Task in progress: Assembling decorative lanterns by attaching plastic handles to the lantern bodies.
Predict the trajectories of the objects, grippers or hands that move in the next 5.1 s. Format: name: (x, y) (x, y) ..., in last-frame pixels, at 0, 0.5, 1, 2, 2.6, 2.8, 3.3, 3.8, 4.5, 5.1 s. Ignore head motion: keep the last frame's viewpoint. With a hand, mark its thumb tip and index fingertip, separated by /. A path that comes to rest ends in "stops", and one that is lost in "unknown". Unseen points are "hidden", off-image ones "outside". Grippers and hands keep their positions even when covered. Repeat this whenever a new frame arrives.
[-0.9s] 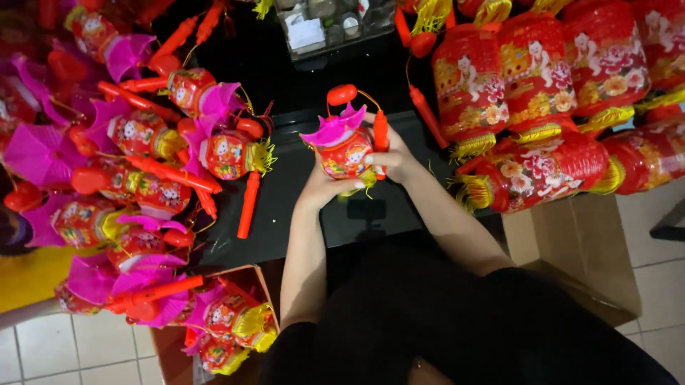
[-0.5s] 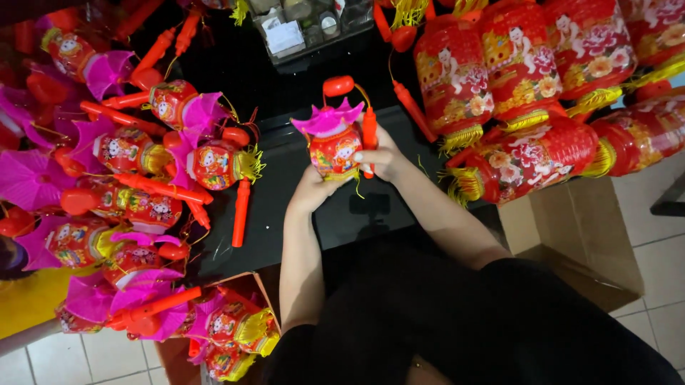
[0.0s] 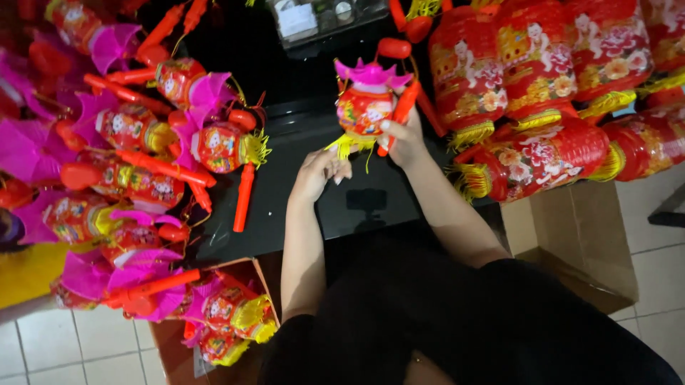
small red lantern with pink roof and yellow tassel: (366, 105) (364, 108) (357, 115) (326, 135) (350, 145) (344, 144) (308, 137) (320, 140) (319, 133) (335, 130)
red plastic handle with cord and heart ornament: (400, 114) (398, 115) (392, 116) (378, 128) (388, 123) (386, 123) (371, 137) (388, 123) (384, 128) (371, 137)
left hand: (337, 146)/(338, 173) (321, 167)/(351, 153) (337, 163)/(361, 148) (340, 157)/(313, 122) (346, 171)/(334, 134) (358, 175)/(328, 129) (328, 151)/(292, 127) (333, 162)/(302, 123) (335, 153)/(298, 126) (357, 158)/(315, 149)
right hand: (377, 121)/(382, 86) (380, 120)/(380, 90) (373, 127)/(375, 90) (362, 125)/(358, 117) (362, 124)/(362, 118) (363, 118)/(362, 115) (353, 141)/(359, 142) (375, 121)/(371, 121) (368, 127)/(373, 125) (350, 153)/(347, 113)

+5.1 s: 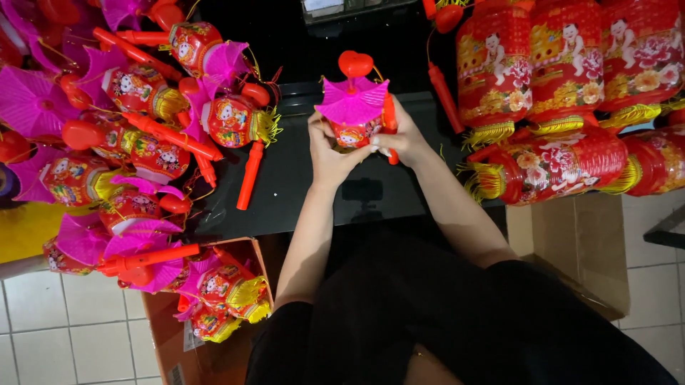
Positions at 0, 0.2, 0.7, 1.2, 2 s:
small red lantern with pink roof and yellow tassel: (354, 115) (360, 114) (356, 141) (366, 121) (362, 118)
left hand: (374, 147)/(331, 133) (363, 143)/(335, 146) (333, 136)/(334, 113) (324, 126)/(324, 121) (343, 129)/(337, 113)
right hand: (367, 141)/(368, 99) (371, 136)/(376, 97) (374, 166)/(367, 109) (380, 148)/(383, 92) (373, 146)/(384, 95)

